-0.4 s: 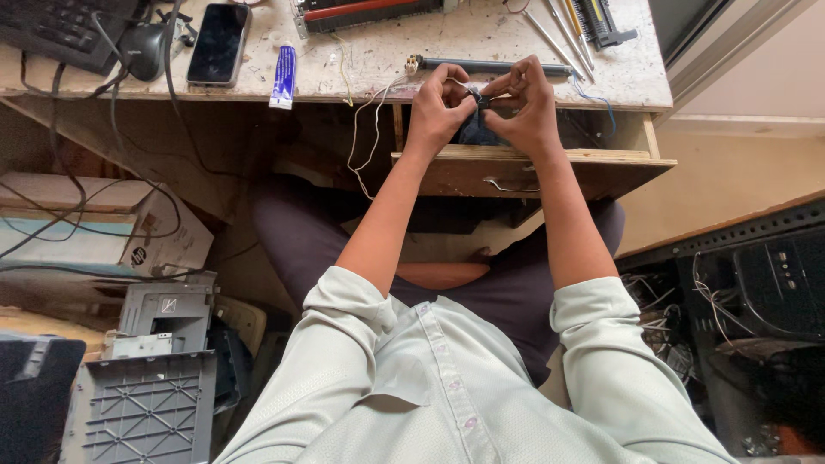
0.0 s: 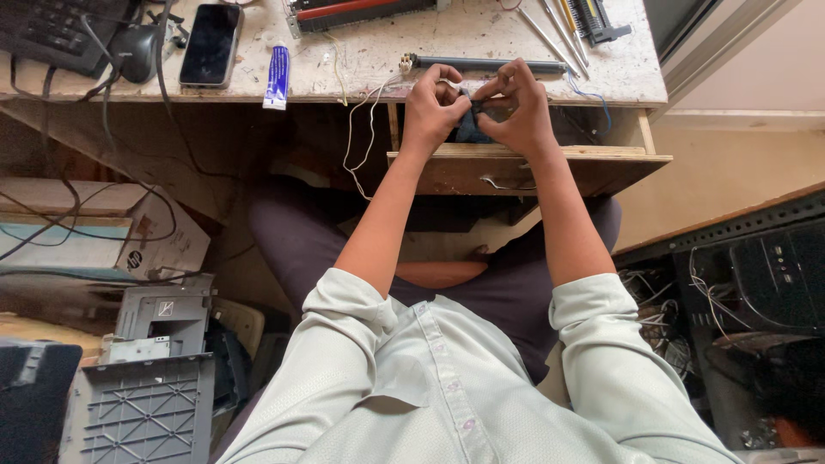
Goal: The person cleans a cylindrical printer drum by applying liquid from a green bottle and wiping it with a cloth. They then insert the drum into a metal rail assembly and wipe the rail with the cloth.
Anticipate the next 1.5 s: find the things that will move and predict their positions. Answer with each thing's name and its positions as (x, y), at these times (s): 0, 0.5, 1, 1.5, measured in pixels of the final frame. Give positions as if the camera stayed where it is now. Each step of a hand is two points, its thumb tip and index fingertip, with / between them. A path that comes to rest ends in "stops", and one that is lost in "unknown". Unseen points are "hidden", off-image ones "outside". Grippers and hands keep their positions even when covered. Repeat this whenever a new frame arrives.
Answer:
small black plastic end cap: (472, 102) (493, 83) (486, 92) (482, 95)
blue-grey cloth: (469, 126) (485, 130) stops
left hand: (465, 98)/(458, 82) (484, 115)/(479, 95) (494, 105)/(495, 79) (491, 112)/(479, 91)
right hand: (480, 113)/(502, 87) (497, 90)/(536, 64) (496, 92)/(519, 62) (490, 93)/(515, 66)

